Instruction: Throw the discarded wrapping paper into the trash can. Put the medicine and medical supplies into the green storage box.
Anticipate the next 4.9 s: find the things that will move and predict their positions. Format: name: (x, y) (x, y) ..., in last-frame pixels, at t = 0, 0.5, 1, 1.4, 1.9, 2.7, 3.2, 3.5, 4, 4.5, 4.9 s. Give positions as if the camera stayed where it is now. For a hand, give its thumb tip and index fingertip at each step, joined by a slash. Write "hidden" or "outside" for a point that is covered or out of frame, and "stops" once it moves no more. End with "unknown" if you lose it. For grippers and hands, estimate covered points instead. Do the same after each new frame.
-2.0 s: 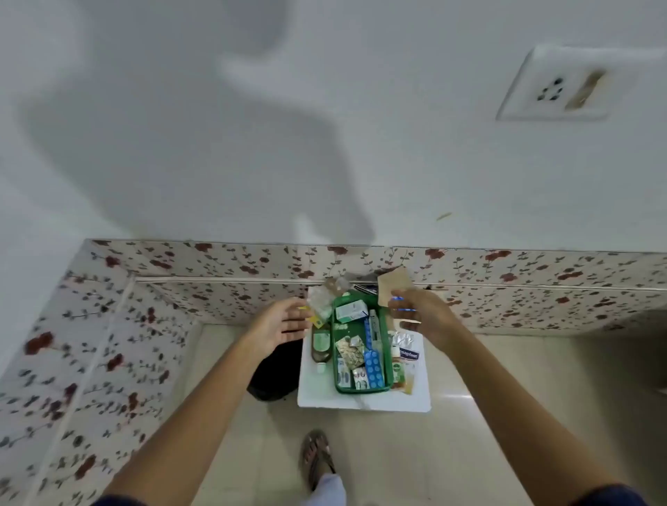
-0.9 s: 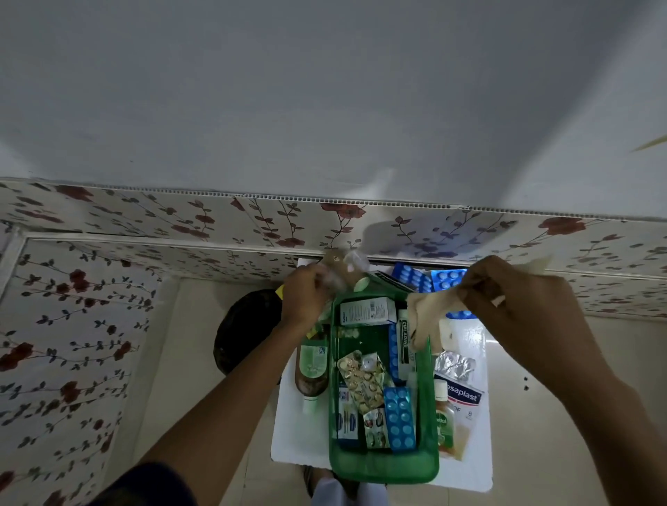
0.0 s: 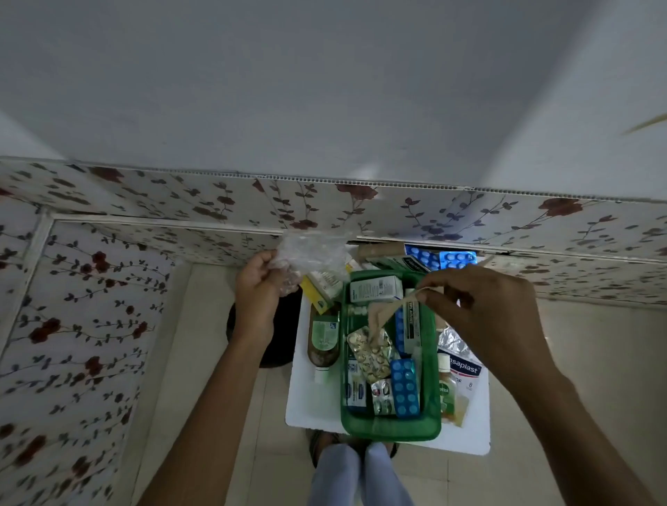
beige wrapping paper: (390, 311) (175, 346) (253, 326) hidden hidden hidden hidden hidden hidden hidden hidden
clear crumpled plastic wrapper: (311, 256) (209, 315) (277, 304) (276, 315) (276, 315) hidden hidden hidden hidden hidden hidden
large brown bottle with green label: (324, 340) (324, 340) (324, 340) (324, 340) (324, 340) (317, 346) (298, 349) (301, 339) (381, 340) (363, 341) (363, 341)
silver foil blister pack: (454, 342) (454, 342) (454, 342) (454, 342) (454, 342) (455, 337) (452, 324) (374, 356) stops
left hand: (286, 263)/(290, 256) (164, 340)/(172, 324) (209, 367)/(216, 356) (212, 340)/(219, 334) (311, 346)/(304, 331) (322, 354)/(322, 356) (304, 361)/(299, 350) (306, 352)/(300, 337) (386, 361)/(364, 325) (428, 381)/(431, 346) (453, 373)/(442, 341)
right hand: (419, 300)/(418, 291) (214, 323)/(206, 322) (267, 320)/(270, 306) (239, 330)/(235, 326) (459, 336)/(455, 323) (467, 337)/(474, 340) (480, 316)/(482, 307) (427, 327)/(423, 300) (481, 370)/(487, 356) (454, 375)/(467, 363) (487, 377)/(490, 370)

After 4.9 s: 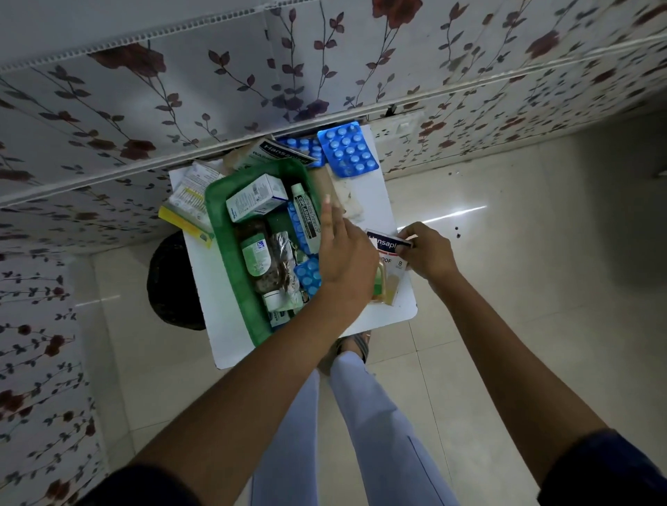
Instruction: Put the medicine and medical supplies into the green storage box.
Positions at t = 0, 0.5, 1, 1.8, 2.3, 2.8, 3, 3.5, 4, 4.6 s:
small amber antiseptic bottle: (379, 282) (321, 253) (227, 206) (300, 252) (305, 246) (305, 237) stops
Hansaplast plaster packet: (390, 263) (406, 255) (345, 226) (313, 293) (313, 293) (313, 293) (313, 293) hidden hidden hidden
second Hansaplast plaster packet: (273, 153) (273, 153) (273, 153) (273, 153) (273, 153) (257, 154) (240, 127) (288, 296) (280, 295) (280, 295)
cotton swab packet with yellow strip: (193, 201) (193, 201) (193, 201) (193, 201) (193, 201) (200, 197) (201, 199) (205, 202) (147, 207) (268, 215)
left hand: (359, 254)/(342, 227) (397, 273)/(379, 240) (246, 209)/(237, 190) (308, 254)/(293, 241) (315, 240)/(293, 226) (174, 196)/(170, 190) (188, 204)/(174, 205) (178, 210)/(173, 206) (116, 211)/(107, 184) (181, 215)/(172, 187)
right hand: (399, 247)/(401, 240) (421, 246)/(423, 240) (380, 191)/(369, 176) (353, 220)/(343, 217) (363, 185)/(353, 179) (267, 148)/(273, 148) (279, 116)/(265, 106) (271, 263)/(244, 258) (236, 205)/(226, 196) (288, 206)/(294, 187)

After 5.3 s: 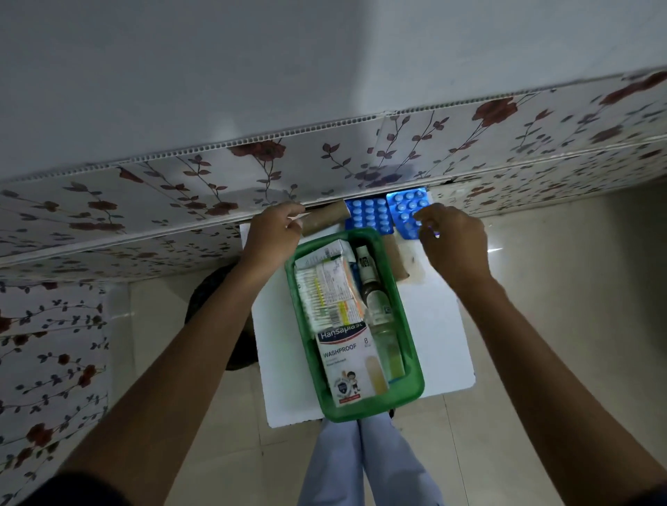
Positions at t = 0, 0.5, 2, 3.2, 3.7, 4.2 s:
long tan bandage roll: (323, 217) (328, 218) (271, 292) (393, 350) stops
short tan bandage roll: (395, 258) (395, 258) (395, 258) (394, 251) (418, 265) (341, 320)
white gauze roll: (413, 262) (413, 262) (413, 262) (409, 243) (450, 254) (389, 268)
blue pill blister pack: (410, 212) (415, 211) (342, 361) (356, 376) stops
left hand: (296, 217)/(301, 203) (314, 233)/(309, 217) (284, 317)/(270, 296) (343, 281)/(352, 273) (363, 278)/(372, 273) (343, 304)/(328, 293)
right hand: (429, 227)/(419, 216) (445, 229)/(431, 202) (374, 388)/(358, 360) (388, 258)/(414, 248) (410, 273)/(430, 257) (389, 260)/(401, 247)

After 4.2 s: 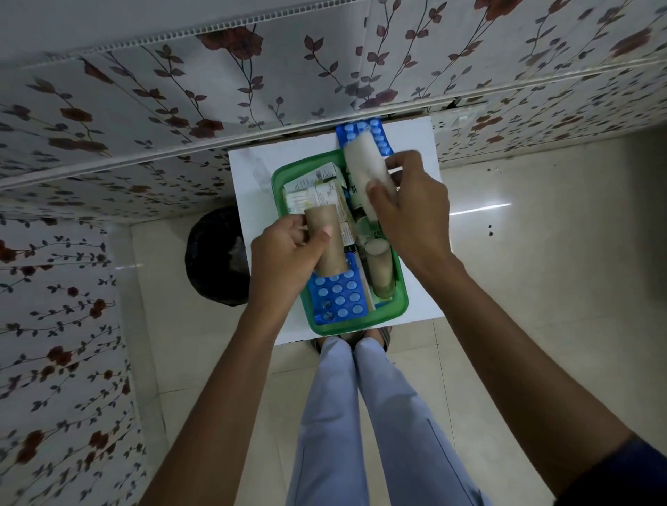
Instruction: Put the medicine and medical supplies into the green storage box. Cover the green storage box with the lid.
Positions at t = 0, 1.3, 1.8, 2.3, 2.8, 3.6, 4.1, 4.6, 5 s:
short tan bandage roll: (326, 240) (322, 279) (322, 279) (322, 279) (322, 279) (322, 279) (322, 279) (322, 279) hidden
white gauze roll: (369, 172) (333, 199) (333, 199) (333, 199) (333, 199) (333, 199) (333, 199) hidden hidden
blue pill blister pack: (364, 134) (403, 135) (301, 210) (302, 224) (305, 229) (293, 210) (293, 210) (293, 210) hidden
green storage box: (339, 242) (339, 242) (339, 242) (339, 242) (339, 242) (281, 241) (334, 226) (336, 231) (336, 231)
green lid with yellow label: hidden hidden hidden hidden hidden (358, 227) (390, 147) (356, 214) (345, 222)
left hand: (328, 224)/(314, 215) (281, 230)/(281, 203) (282, 230)/(279, 205) (283, 232)/(280, 205) (294, 234)/(286, 217) (230, 244)/(240, 244) (288, 227)/(291, 219) (283, 213)/(296, 204) (297, 205)/(298, 195)
right hand: (375, 177)/(388, 164) (406, 184)/(397, 162) (347, 220)/(323, 217) (339, 234)/(333, 231) (357, 213)/(331, 195) (380, 246)/(382, 239) (420, 201)/(434, 182) (360, 216)/(382, 178) (340, 214)/(374, 164)

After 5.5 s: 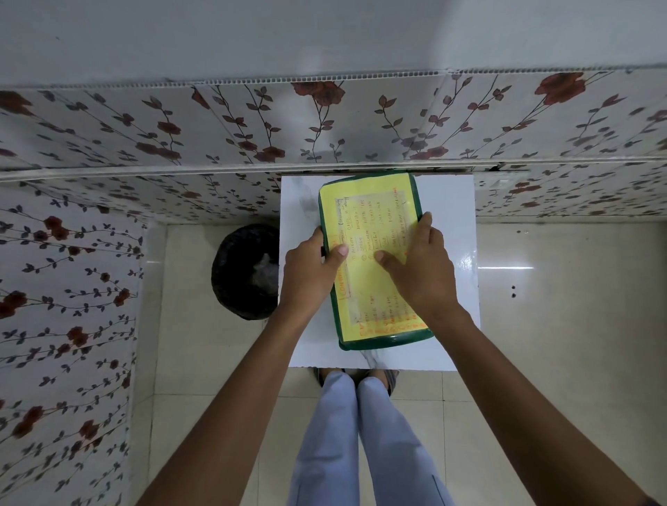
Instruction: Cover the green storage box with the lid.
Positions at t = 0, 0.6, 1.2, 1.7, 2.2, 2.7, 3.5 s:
green storage box: (375, 265) (375, 265) (375, 265) (384, 268) (385, 273) (387, 274) (397, 283)
green lid with yellow label: (375, 260) (378, 268) (383, 264) (382, 263) (381, 262) (382, 261) (390, 267)
left hand: (347, 240)/(341, 234) (349, 246)/(346, 241) (350, 202)/(348, 207) (364, 246)/(355, 233) (363, 274)/(351, 252) (368, 320)/(348, 279) (371, 325)/(352, 281)
right hand: (378, 248)/(425, 209) (385, 261)/(430, 228) (411, 183)/(419, 184) (405, 248)/(421, 230) (400, 288)/(418, 262) (404, 316)/(422, 283) (413, 321)/(429, 286)

